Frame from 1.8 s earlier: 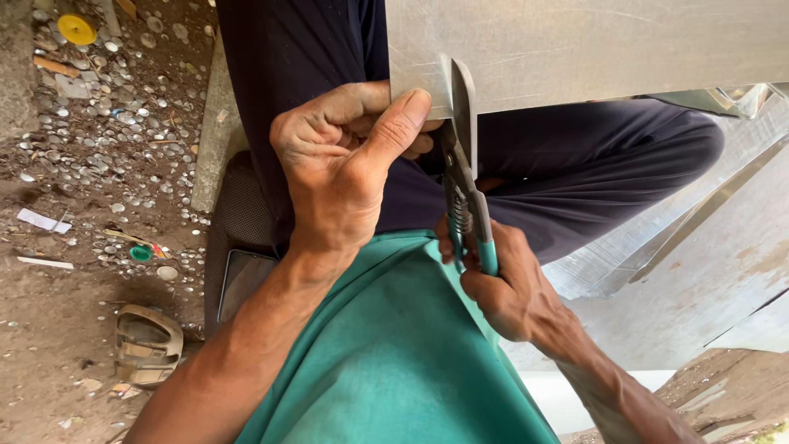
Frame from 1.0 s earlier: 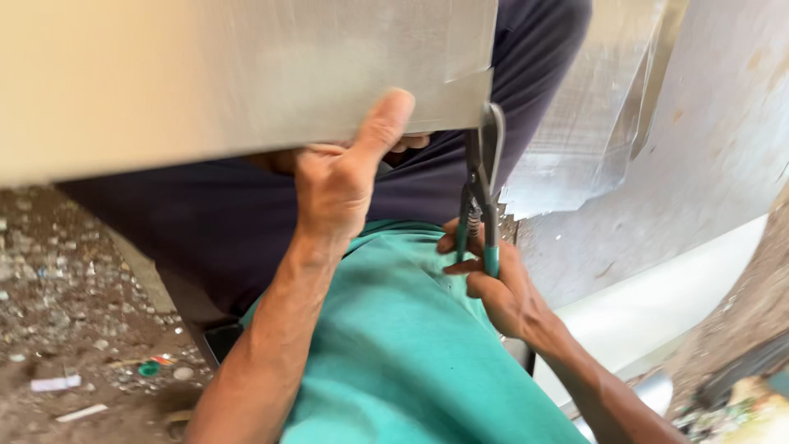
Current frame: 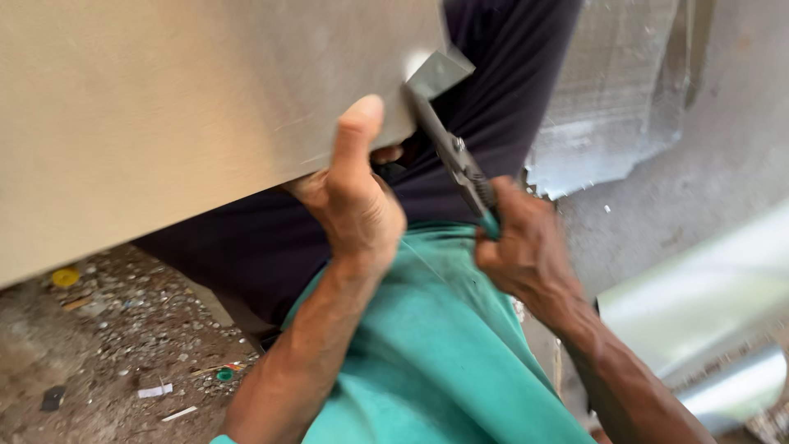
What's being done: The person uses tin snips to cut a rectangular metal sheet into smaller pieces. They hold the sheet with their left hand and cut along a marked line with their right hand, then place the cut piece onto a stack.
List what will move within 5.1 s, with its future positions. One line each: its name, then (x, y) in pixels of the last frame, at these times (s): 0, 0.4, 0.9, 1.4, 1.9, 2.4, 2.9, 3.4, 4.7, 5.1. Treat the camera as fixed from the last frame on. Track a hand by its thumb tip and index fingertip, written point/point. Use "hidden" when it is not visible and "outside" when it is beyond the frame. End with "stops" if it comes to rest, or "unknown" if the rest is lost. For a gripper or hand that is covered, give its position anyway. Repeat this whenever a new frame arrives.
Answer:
tin snips with teal handles: (456, 158) (462, 144) (403, 204) (353, 190) (381, 176) (450, 159) (458, 154) (454, 160) (400, 127) (370, 131)
rectangular metal sheet: (210, 105) (173, 128) (290, 67) (276, 74) (247, 103) (220, 116) (235, 119) (163, 96) hidden hidden
left hand: (374, 80)/(369, 64) (367, 163)/(372, 155) (201, 199)/(220, 187) (233, 191)/(235, 178) (44, 84)/(158, 142) (385, 86)/(382, 74) (407, 96)/(403, 83) (388, 85)/(373, 74) outside outside
right hand: (488, 219)/(479, 201) (482, 234)/(476, 232) (449, 293)/(408, 259) (406, 285)/(371, 249) (434, 259)/(422, 254) (448, 263)/(428, 212) (454, 254)/(437, 220) (487, 220)/(480, 213) (441, 197)/(427, 186) (419, 211)/(404, 207)

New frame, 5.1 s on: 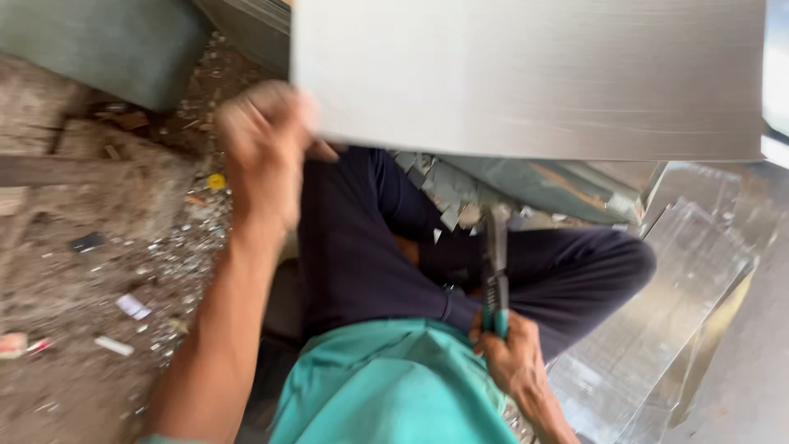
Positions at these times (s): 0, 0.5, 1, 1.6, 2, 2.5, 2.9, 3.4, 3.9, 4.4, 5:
tin snips with teal handles: (496, 274) (433, 231) (440, 230) (517, 305) (518, 286) (521, 290) (535, 304) (521, 317) (481, 259) (492, 256) (533, 300)
rectangular metal sheet: (530, 76) (487, 111) (472, 117) (438, 142) (456, 174) (460, 174) (438, 158) (454, 155) (541, 166) (532, 165) (445, 152)
left hand: (319, 103)/(330, 111) (384, 167)/(390, 166) (383, 175)/(387, 173) (473, 194)/(472, 212) (526, 227)/(525, 221) (534, 235)/(534, 226) (572, 212)/(552, 207) (369, 118)/(377, 123) (451, 194)/(451, 190) (451, 198)/(452, 193) (501, 207)/(494, 221)
right hand: (488, 341)/(475, 332) (442, 311)/(413, 266) (449, 295)/(435, 285) (504, 366)/(490, 325) (487, 345)/(484, 300) (494, 343)/(485, 327) (526, 347)/(522, 339) (508, 370)/(499, 371) (480, 334)/(456, 291) (494, 322)/(483, 313) (504, 360)/(491, 314)

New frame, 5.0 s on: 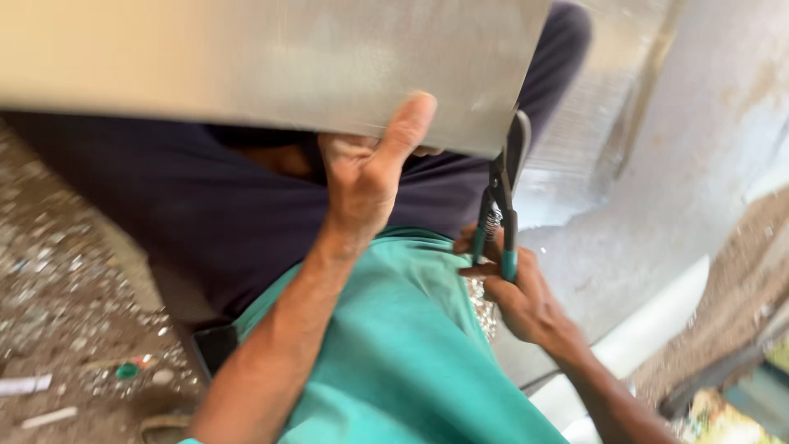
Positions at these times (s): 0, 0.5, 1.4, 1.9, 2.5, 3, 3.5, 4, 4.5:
tin snips with teal handles: (502, 195) (491, 178) (492, 180) (419, 185) (385, 182) (399, 165) (492, 191) (490, 166) (510, 202)
rectangular metal sheet: (277, 67) (303, 99) (279, 83) (363, 45) (363, 61) (424, 45) (314, 92) (331, 88) (293, 76)
left hand: (407, 112)/(409, 134) (467, 127)/(465, 111) (206, 124)/(223, 135) (199, 145)/(233, 129) (258, 163)/(272, 158) (221, 17)/(233, 34) (457, 118)/(452, 103) (478, 111)/(474, 97) (516, 111)/(494, 99)
right hand: (490, 286)/(459, 233) (478, 272)/(460, 223) (486, 261)/(478, 260) (454, 289)/(413, 252) (432, 285)/(389, 249) (443, 263)/(427, 255) (472, 290)/(447, 234) (479, 255)/(463, 239) (508, 258)/(500, 253)

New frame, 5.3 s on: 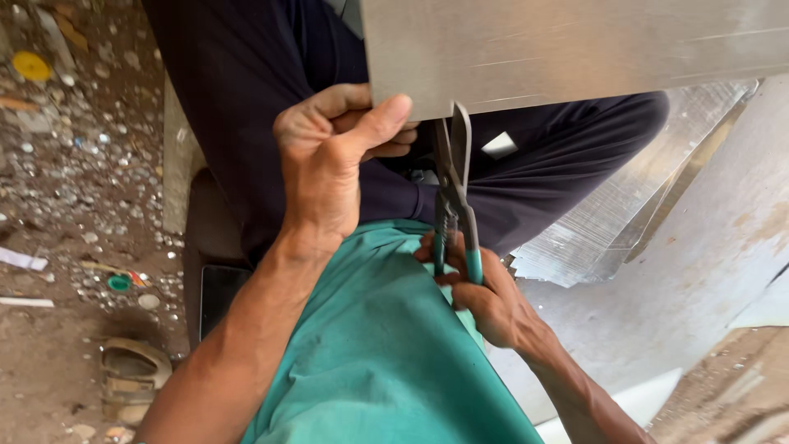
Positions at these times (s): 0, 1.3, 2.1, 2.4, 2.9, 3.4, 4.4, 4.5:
tin snips with teal handles: (455, 195) (530, 232) (523, 203) (507, 217) (479, 218) (462, 167) (440, 152) (416, 141)
rectangular metal sheet: (561, 49) (425, 43) (424, 60) (424, 27) outside hidden hidden hidden
left hand: (392, 108)/(389, 109) (524, 137)/(518, 137) (554, 146)/(551, 133) (562, 136)/(541, 119) (332, 29)/outside unknown
right hand: (466, 304)/(425, 245) (483, 306)/(477, 250) (488, 258)/(482, 256) (507, 278)/(505, 268) (466, 265)/(460, 258) (437, 222)/(436, 214) (460, 248)/(424, 213) (447, 254)/(394, 204)

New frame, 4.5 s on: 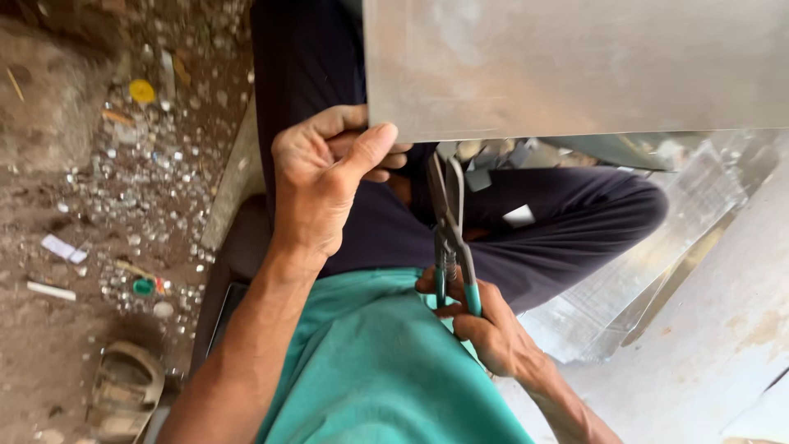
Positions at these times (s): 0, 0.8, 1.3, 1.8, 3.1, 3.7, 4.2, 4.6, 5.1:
tin snips with teal handles: (451, 234) (444, 203) (533, 287) (518, 261) (553, 274) (590, 258) (478, 248) (467, 223) (478, 223)
rectangular metal sheet: (573, 67) (523, 74) (458, 96) (464, 129) (473, 114) (452, 102) (572, 121) (551, 121) (587, 124)
left hand: (385, 136)/(387, 133) (395, 103)/(392, 127) (495, 161)/(492, 187) (533, 204)/(532, 198) (279, 88)/(282, 95) (272, 100)/(280, 107) (423, 162)/(426, 157) (427, 167)/(428, 161) (466, 53)/(442, 112)
right hand: (465, 330)/(425, 280) (443, 284)/(435, 278) (514, 363)/(496, 305) (493, 336)/(482, 278) (514, 331)/(504, 322) (541, 323)/(529, 316) (482, 346)/(452, 286) (467, 318)/(441, 265) (484, 306)/(473, 298)

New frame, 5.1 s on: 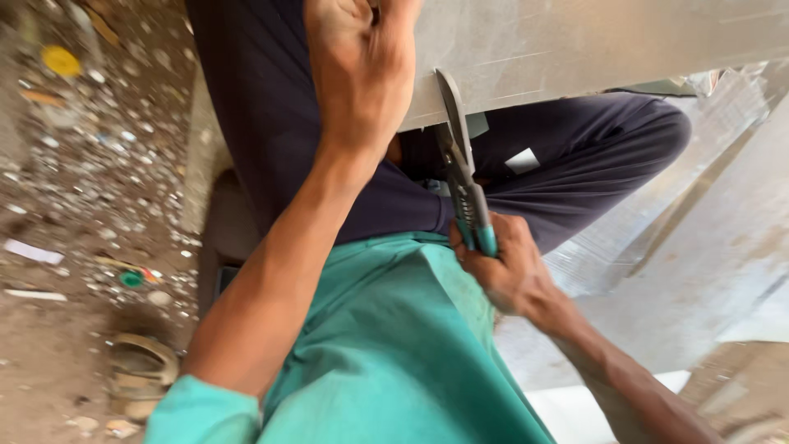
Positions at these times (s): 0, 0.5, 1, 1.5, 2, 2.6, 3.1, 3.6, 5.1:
tin snips with teal handles: (462, 170) (532, 239) (527, 214) (533, 242) (512, 226) (462, 170) (478, 167) (503, 216) (523, 204)
rectangular metal sheet: (579, 49) (444, 49) (464, 66) (443, 51) (411, 30) (619, 53) (612, 51) (492, 48) (405, 54)
left hand: outside/(393, 50) (551, 151)/(546, 144) (568, 157)/(566, 145) (593, 169)/(574, 150) outside (424, 94)/(428, 84) (451, 84)/(453, 76) (471, 22)/(460, 87) (501, 144)/(488, 134)
right hand: (476, 261)/(464, 253) (483, 304)/(477, 248) (492, 279)/(483, 254) (523, 286)/(519, 280) (492, 286)/(482, 283) (465, 279)/(430, 215) (480, 264)/(466, 250) (518, 296)/(484, 252) (503, 274)/(497, 272)

